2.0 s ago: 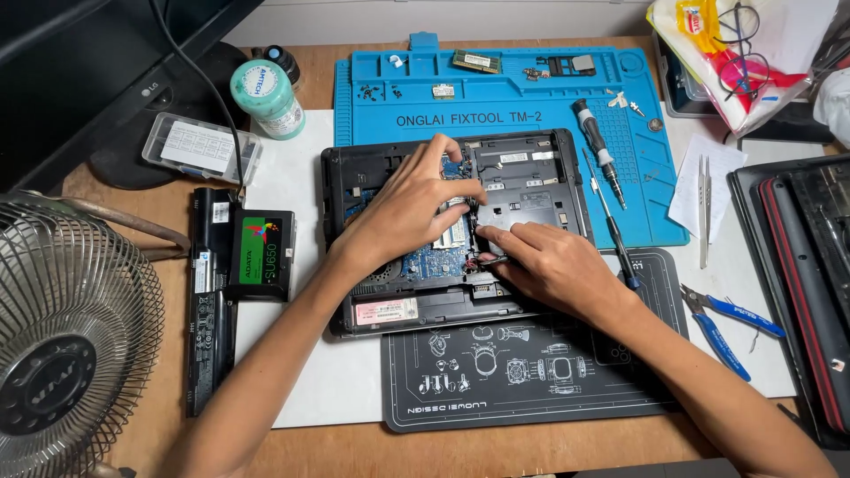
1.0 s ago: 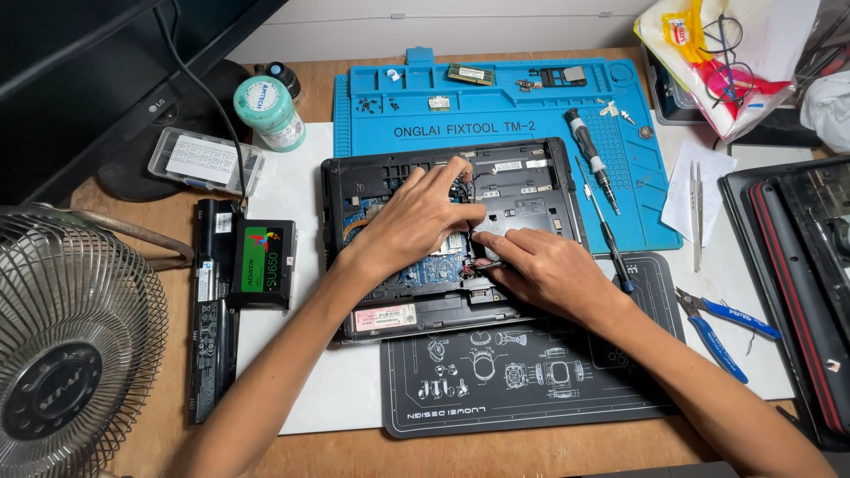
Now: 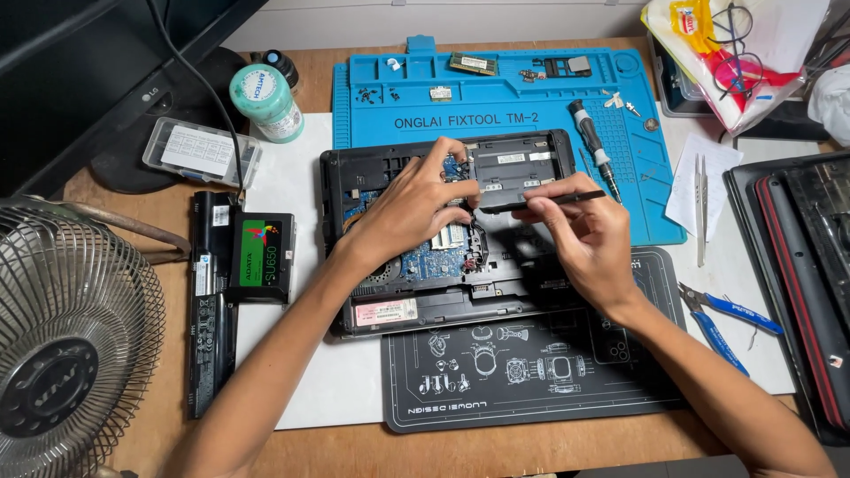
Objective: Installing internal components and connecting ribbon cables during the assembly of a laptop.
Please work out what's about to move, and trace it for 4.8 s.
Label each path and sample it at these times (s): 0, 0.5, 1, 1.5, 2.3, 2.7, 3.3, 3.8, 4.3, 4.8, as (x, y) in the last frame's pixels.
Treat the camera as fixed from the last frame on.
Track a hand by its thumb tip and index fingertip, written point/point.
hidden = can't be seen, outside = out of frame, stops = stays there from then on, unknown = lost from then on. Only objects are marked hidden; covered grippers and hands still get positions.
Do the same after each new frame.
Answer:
black tweezers: (542, 202) (534, 203) (531, 210) (620, 176) (502, 163) (509, 164) (495, 163) (484, 162) stops
thin black laptop cable: (473, 212) (473, 212) (472, 212) (469, 198) stops
left hand: (467, 217)/(481, 201) (466, 216)/(482, 198) (463, 205)/(486, 199) (457, 180)/(471, 146) (461, 180)/(468, 173) (460, 178)/(465, 176) (461, 180)/(464, 177) (452, 176)/(456, 141) (426, 180)/(450, 209) (426, 189)/(468, 204)
right hand: (536, 201)/(525, 198) (530, 199)/(524, 195) (524, 206)/(521, 205) (618, 165)/(588, 185) (490, 176)/(491, 169) (489, 180)/(501, 176) (475, 185)/(481, 181) (471, 190)/(478, 187) (464, 185)/(479, 183) (458, 188)/(478, 185)

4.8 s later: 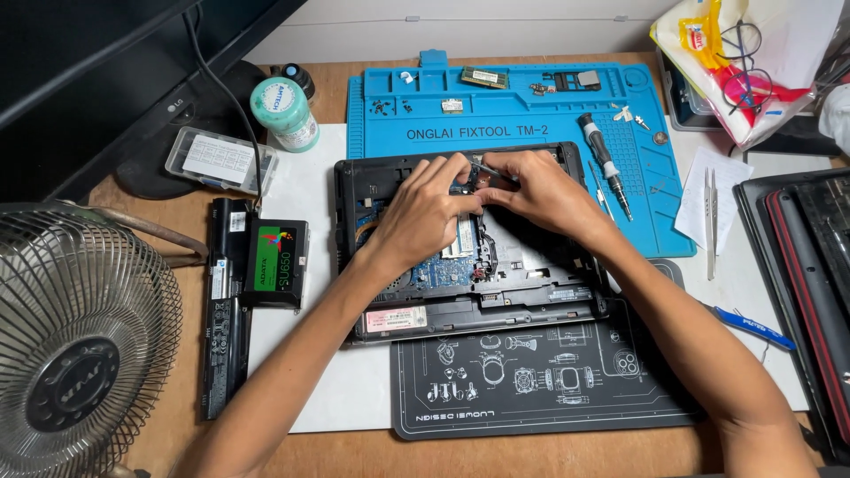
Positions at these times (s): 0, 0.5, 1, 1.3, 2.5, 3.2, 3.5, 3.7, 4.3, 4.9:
left hand: (437, 199)/(479, 214) (435, 196)/(484, 206) (440, 189)/(464, 223) (452, 195)/(473, 175) (468, 200)/(475, 187) (457, 208)/(480, 217) (457, 208)/(475, 220) (451, 202)/(465, 223) (446, 191)/(465, 207) (452, 181)/(470, 177)
right hand: (469, 198)/(488, 196) (481, 195)/(490, 194) (480, 199)/(466, 188) (482, 198)/(463, 178) (491, 200)/(493, 192) (486, 200)/(492, 193) (486, 201)/(490, 193) (486, 204)/(487, 199) (490, 190)/(493, 185) (492, 189)/(492, 188)

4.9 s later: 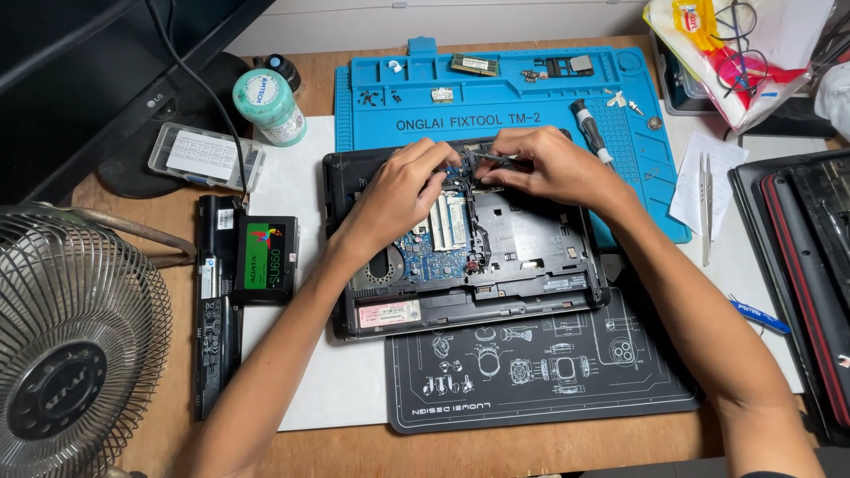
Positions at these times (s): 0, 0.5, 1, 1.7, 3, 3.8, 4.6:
black tweezers: (502, 159) (504, 154) (495, 149) (476, 158) (491, 171) (483, 182) (503, 166)
left hand: (443, 173)/(461, 168) (426, 164)/(452, 152) (428, 169)/(451, 148) (441, 178)/(450, 160) (452, 177)/(453, 173) (448, 174)/(452, 174) (460, 177)/(470, 172)
right hand: (484, 179)/(484, 179) (478, 177)/(475, 166) (476, 168)/(475, 155) (468, 172)/(456, 159) (487, 182)/(484, 184) (505, 190)/(488, 188) (495, 185)/(480, 184)

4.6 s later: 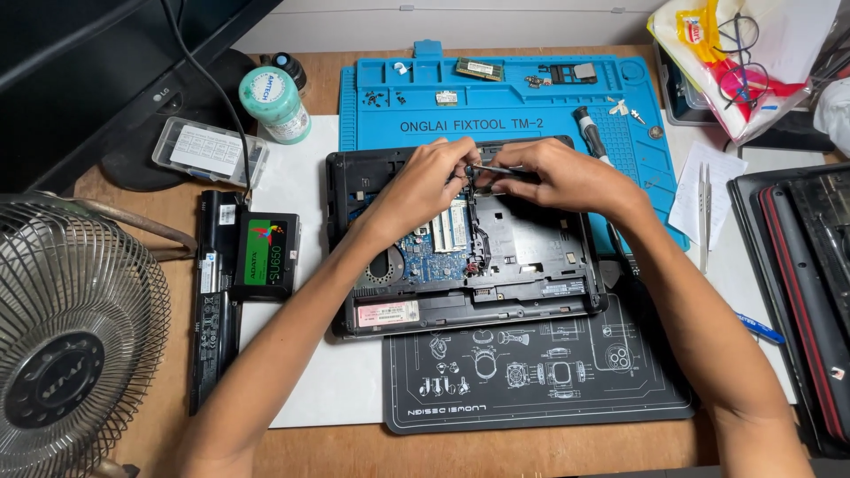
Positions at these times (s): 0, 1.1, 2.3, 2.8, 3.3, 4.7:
black tweezers: (505, 170) (495, 189) (496, 183) (501, 177) (501, 167) (491, 178)
left hand: (462, 179)/(472, 174) (463, 183)/(454, 189) (448, 180)/(447, 185) (446, 179)/(443, 187) (444, 183)/(441, 188) (443, 186)/(439, 190)
right hand: (497, 188)/(482, 186) (505, 196)/(493, 197) (491, 192)/(477, 188) (492, 188)/(484, 182) (488, 186)/(494, 179) (479, 186)/(479, 183)

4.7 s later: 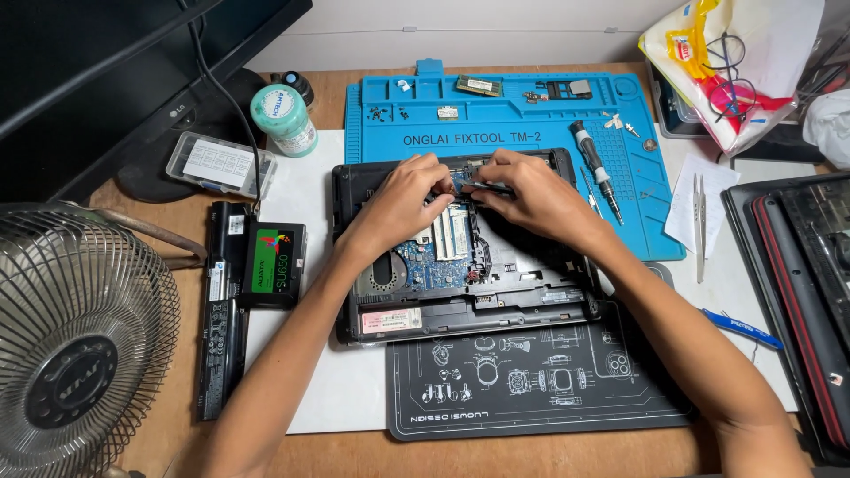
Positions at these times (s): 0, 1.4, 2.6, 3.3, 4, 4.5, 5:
black tweezers: (491, 189) (486, 182) (470, 170) (462, 171) (460, 172) (460, 173) (452, 169)
right hand: (480, 196)/(479, 193) (476, 193)/(475, 195) (456, 188)/(456, 188) (467, 196)/(459, 185) (469, 197)/(459, 181) (460, 195)/(459, 183) (461, 196)/(466, 180)

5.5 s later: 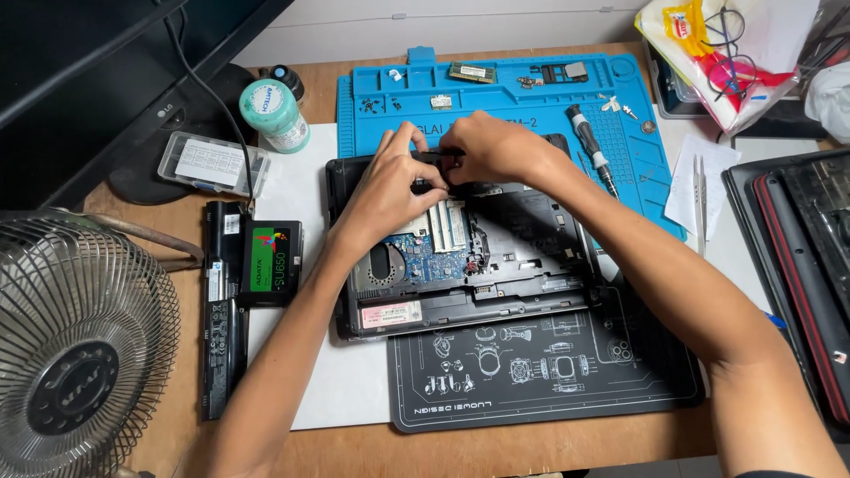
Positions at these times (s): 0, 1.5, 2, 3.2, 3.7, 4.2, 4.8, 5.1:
black tweezers: (445, 154) (495, 136) (470, 152) (468, 154) (467, 158) (461, 161) (477, 146) (477, 148)
left hand: (440, 193)/(439, 194) (442, 179)/(444, 185) (445, 177)/(439, 185) (448, 179)/(435, 187) (440, 183)/(436, 189) (444, 178)/(441, 183) (449, 174)/(446, 176) (452, 173)/(444, 176)
right hand: (451, 181)/(455, 169) (470, 171)/(481, 170) (453, 184)/(466, 174) (458, 186)/(464, 178) (461, 185)/(463, 179) (450, 188)/(461, 179) (456, 178)/(468, 175) (462, 179)/(471, 174)

